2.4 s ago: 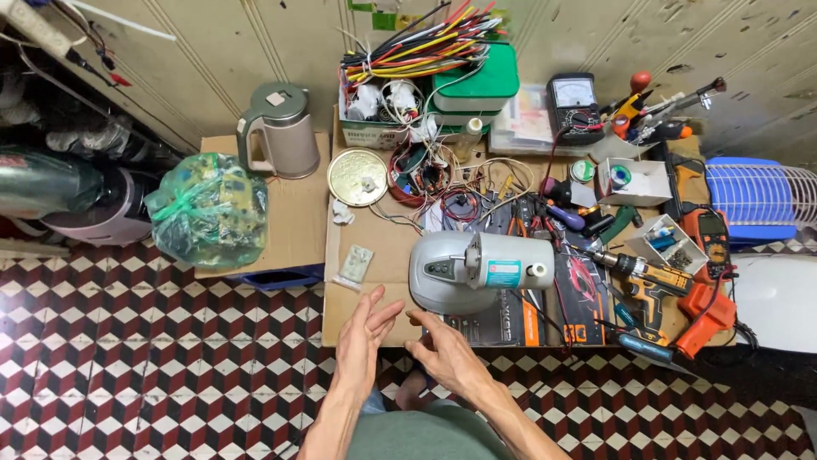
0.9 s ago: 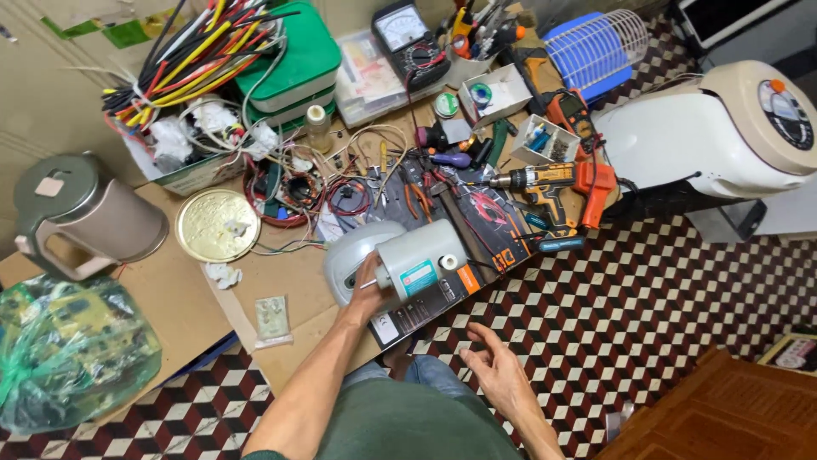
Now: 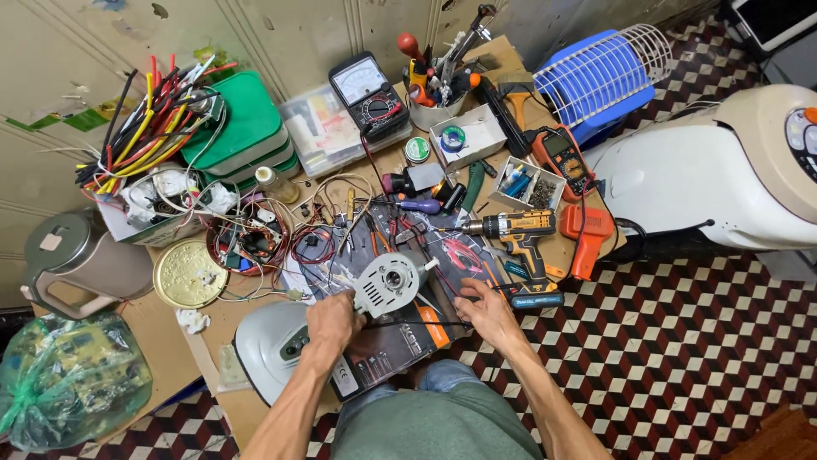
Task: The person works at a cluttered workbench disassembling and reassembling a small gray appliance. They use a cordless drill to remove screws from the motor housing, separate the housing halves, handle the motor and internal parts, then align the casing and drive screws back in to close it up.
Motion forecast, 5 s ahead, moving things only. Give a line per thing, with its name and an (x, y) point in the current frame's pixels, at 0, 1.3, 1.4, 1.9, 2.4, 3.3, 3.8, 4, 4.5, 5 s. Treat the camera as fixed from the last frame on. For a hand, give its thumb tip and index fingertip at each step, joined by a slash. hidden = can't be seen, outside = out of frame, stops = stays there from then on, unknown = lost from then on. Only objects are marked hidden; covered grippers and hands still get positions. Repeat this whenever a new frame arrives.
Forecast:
gray desk fan body with motor housing and base: (337, 316) (348, 325) (348, 326) (341, 326) (344, 316) (361, 306) (366, 308) (368, 306) (362, 300) (362, 300)
crumpled white tissue: (193, 321) (193, 321) (193, 321) (193, 321) (193, 321) (193, 321) (193, 321) (193, 321) (193, 321) (177, 325)
left hand: (361, 319)/(352, 301) (357, 325)/(359, 307) (361, 326)/(359, 305) (365, 328)/(359, 301) (375, 311)/(364, 287) (400, 313)/(373, 258) (408, 305)/(381, 265) (405, 306)/(379, 267) (229, 332)/(214, 318) (178, 325)/(164, 315)
right hand: (457, 301)/(463, 283) (445, 303)/(444, 288) (447, 306)/(446, 291) (447, 311)/(449, 297) (451, 326)/(457, 308) (450, 287)/(457, 269) (444, 269)/(452, 253) (443, 269)/(454, 252) (438, 294)/(442, 287) (334, 408)/(335, 392)

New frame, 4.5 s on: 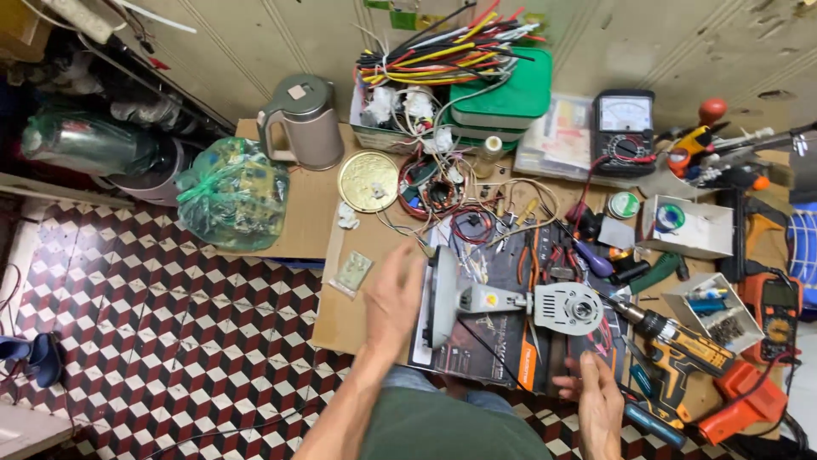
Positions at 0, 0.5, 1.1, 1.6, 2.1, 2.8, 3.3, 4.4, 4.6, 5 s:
gray desk fan body with motor housing and base: (508, 303) (508, 303) (508, 303) (514, 321) stops
crumpled white tissue: (347, 217) (345, 218) (532, 358) (561, 328) hidden hidden hidden hidden hidden hidden
left hand: (418, 263)/(411, 243) (349, 219)/(345, 205) (532, 354)/(537, 348) (540, 346)/(535, 292) (543, 338)/(546, 294) (553, 345)/(544, 295) (554, 344)/(545, 294) (562, 350)/(551, 298) (560, 350)/(548, 299) (556, 348)/(550, 299)
right hand: (588, 358)/(584, 351) (446, 383)/(447, 369) (542, 365)/(540, 345) (563, 332)/(569, 319) (550, 341)/(549, 327) (584, 302)/(576, 293) (604, 310)/(606, 309) (602, 348)/(600, 344) (582, 350)/(582, 344) (576, 337)/(582, 328)

